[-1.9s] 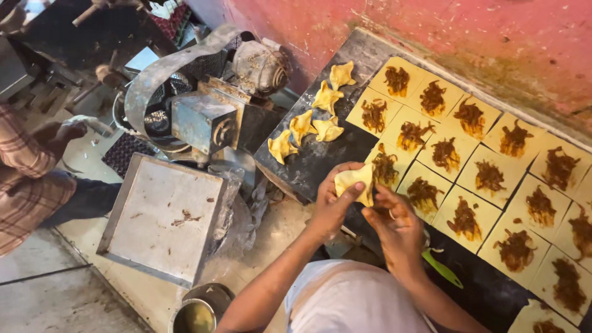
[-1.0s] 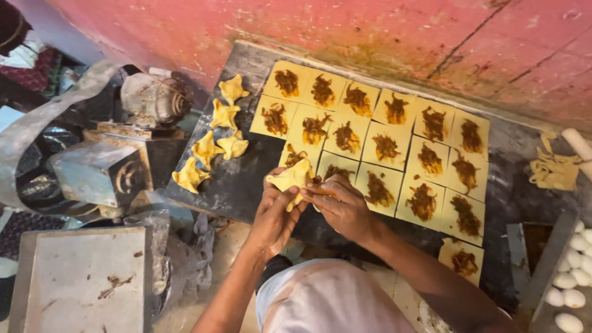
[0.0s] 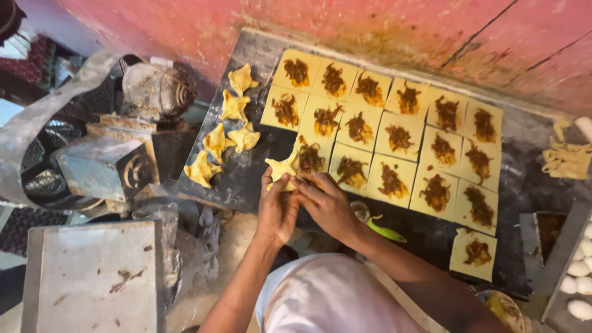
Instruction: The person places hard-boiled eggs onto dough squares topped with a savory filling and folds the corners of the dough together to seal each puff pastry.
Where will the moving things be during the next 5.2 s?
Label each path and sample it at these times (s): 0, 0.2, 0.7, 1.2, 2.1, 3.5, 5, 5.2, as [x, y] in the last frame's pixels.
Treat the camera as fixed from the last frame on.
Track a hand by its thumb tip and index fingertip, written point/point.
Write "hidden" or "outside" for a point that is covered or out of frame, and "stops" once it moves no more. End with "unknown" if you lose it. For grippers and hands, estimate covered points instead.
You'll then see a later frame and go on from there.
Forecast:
filled dough pastry: [282, 171] [271, 183] [243, 196] stops
filled dough pastry: [311, 157] [311, 157] [311, 157] [314, 173] [317, 172] [314, 215] [514, 257] [476, 259]
peeled boiled egg: hidden hidden hidden hidden hidden hidden [547, 263] [471, 248]
thin dough strip: hidden hidden [339, 200] [339, 200] hidden [380, 158] hidden hidden
left hand: [285, 177]/[277, 161] [271, 188]/[265, 172] [274, 169]/[268, 156] [293, 161]/[289, 153] [300, 163]/[307, 156] [293, 199]/[310, 192] [473, 231]/[483, 229] [446, 238]/[454, 232]
right hand: [301, 194]/[295, 177] [286, 201]/[278, 189] [345, 181]/[347, 179] [315, 164]/[307, 155] [363, 167]/[372, 154] [382, 159]/[385, 156] [552, 278]/[556, 263] [472, 260]/[469, 247]

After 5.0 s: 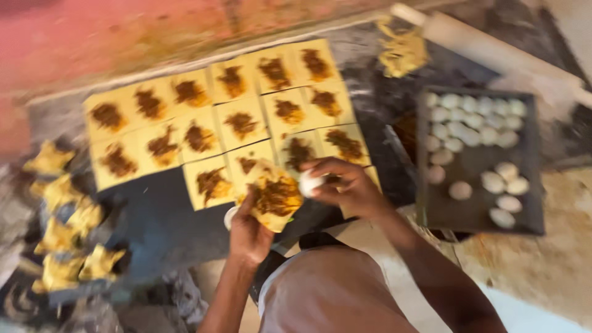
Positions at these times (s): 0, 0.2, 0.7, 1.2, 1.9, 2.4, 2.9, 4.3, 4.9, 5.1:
filled dough pastry: [275, 198] [239, 222] [191, 258] [167, 249] [167, 243] [165, 232] [179, 233] [125, 224] [108, 223] [99, 222]
peeled boiled egg: [311, 182] [241, 212] [187, 258] [162, 254] hidden hidden hidden hidden hidden hidden
left hand: [249, 190]/[264, 180] [220, 216]/[235, 201] [184, 263]/[184, 241] [161, 266]/[166, 239] [159, 244]/[167, 227] [156, 256]/[143, 219] [173, 240]/[171, 215] [112, 234]/[91, 215] [90, 233]/[96, 211] [87, 236]/[85, 216]
right hand: [320, 193]/[317, 178] [246, 222]/[239, 212] [185, 244]/[183, 240] [252, 291]/[258, 263] [181, 274]/[165, 256] [170, 238]/[166, 215] [163, 221]/[160, 210] [148, 221]/[145, 211] [133, 238]/[96, 221] [119, 247]/[99, 234]

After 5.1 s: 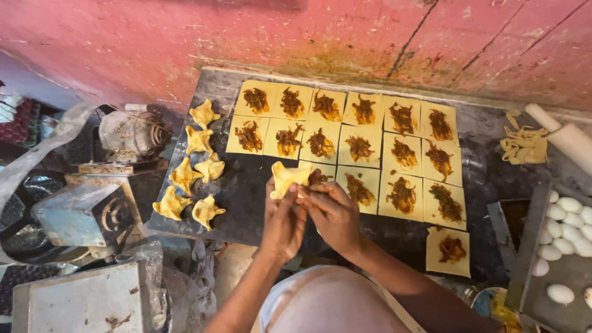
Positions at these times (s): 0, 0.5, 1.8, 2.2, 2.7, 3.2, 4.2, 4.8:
filled dough pastry: [290, 179] [256, 180] [247, 206] stops
filled dough pastry: [320, 175] [320, 175] [330, 193] [341, 190] [483, 240] [508, 244] [487, 217] [450, 233]
peeled boiled egg: hidden hidden hidden hidden hidden hidden outside [416, 232]
left hand: [292, 185]/[286, 169] [257, 184]/[252, 169] [321, 185]/[318, 189] [317, 178]/[328, 174] [390, 176]/[421, 192] [422, 189]/[456, 198] [421, 189]/[430, 191] [408, 231]/[405, 220]
right hand: [302, 207]/[300, 188] [274, 206]/[270, 187] [373, 250]/[374, 241] [396, 234]/[395, 223] [456, 228]/[446, 220] [526, 265]/[528, 254] outside [414, 248]/[415, 225]

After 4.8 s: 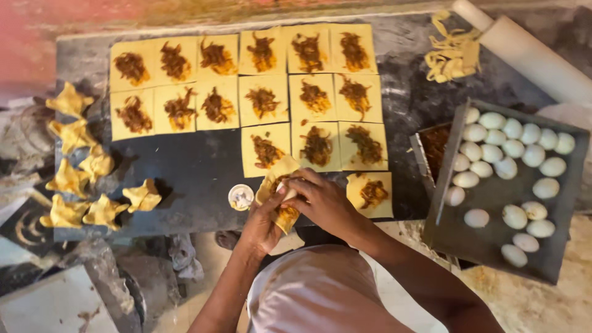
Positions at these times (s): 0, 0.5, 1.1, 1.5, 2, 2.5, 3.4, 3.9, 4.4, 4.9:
filled dough pastry: [281, 196] [243, 210] [184, 208] [212, 184] [213, 168] [216, 165] [214, 175] [212, 169] stops
peeled boiled egg: [286, 190] [241, 203] [191, 201] [214, 183] [213, 166] [212, 166] [211, 176] [209, 170] [215, 165] [215, 165]
small bunch of dough strips: hidden hidden hidden hidden hidden hidden [437, 40] [487, 1] [399, 65] [534, 185]
left hand: [283, 188]/[286, 174] [241, 209]/[241, 189] [182, 200]/[188, 180] [212, 180]/[218, 170] [214, 160]/[210, 150] [215, 161]/[188, 151] [212, 177]/[192, 160] [212, 172]/[195, 155] [267, 159]/[262, 144] [372, 132]/[372, 131]
right hand: [285, 207]/[284, 182] [239, 191]/[234, 180] [182, 221]/[176, 197] [228, 163]/[230, 148] [351, 130]/[352, 119] [471, 27]/[475, 25] [441, 36]/[438, 31] outside [413, 56]/[413, 45] [548, 178]/[553, 168]

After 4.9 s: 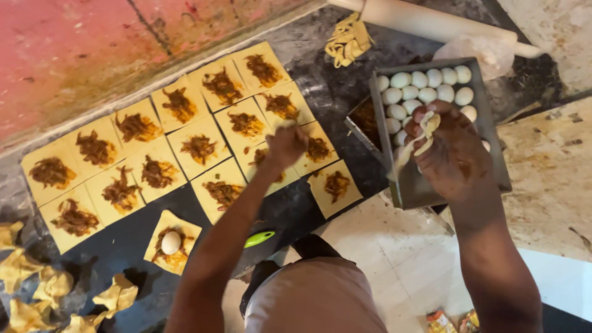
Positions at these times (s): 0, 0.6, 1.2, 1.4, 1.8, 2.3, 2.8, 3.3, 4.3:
filled dough pastry: [172, 243] [172, 243] [165, 252] [153, 258] [158, 255] [159, 251] [159, 254] [169, 247] [163, 250]
peeled boiled egg: [171, 242] [128, 267] [77, 296] [47, 326] outside outside outside [127, 268] [154, 253]
small bunch of dough strips: [425, 132] [224, 233] [161, 267] [145, 276] [149, 272] [147, 269] [151, 270] hidden hidden
left hand: [299, 141]/[298, 140] [174, 238]/[164, 219] [89, 296]/[72, 286] [60, 323]/[43, 312] outside/[39, 322] outside outside [136, 273]/[123, 257] [136, 253]/[140, 253]
right hand: [431, 121]/[429, 113] [231, 223]/[220, 217] [164, 268]/[146, 269] [160, 277]/[144, 264] [161, 270]/[152, 267] [168, 265]/[148, 260] [162, 257]/[143, 256] [168, 241]/[153, 236] [156, 265]/[148, 243]

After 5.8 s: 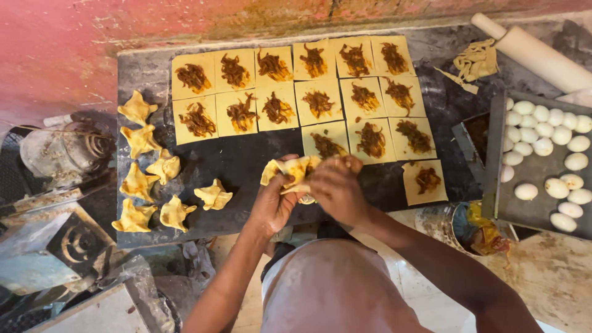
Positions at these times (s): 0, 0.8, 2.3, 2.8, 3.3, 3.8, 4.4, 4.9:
filled dough pastry: [291, 175] [298, 181] [300, 169] [313, 158] [317, 144] [308, 132] [262, 158] [179, 192]
left hand: [291, 178]/[295, 157] [302, 180]/[299, 164] [306, 170]/[299, 148] [320, 165]/[315, 140] [316, 152]/[304, 149] [318, 139]/[298, 122] [263, 159]/[257, 150] [141, 207]/[149, 183]
right hand: [309, 190]/[302, 182] [313, 175]/[308, 175] [322, 174]/[320, 159] [336, 161]/[329, 150] [338, 161]/[329, 151] [330, 152]/[326, 130] [284, 175]/[274, 158] [192, 200]/[188, 181]

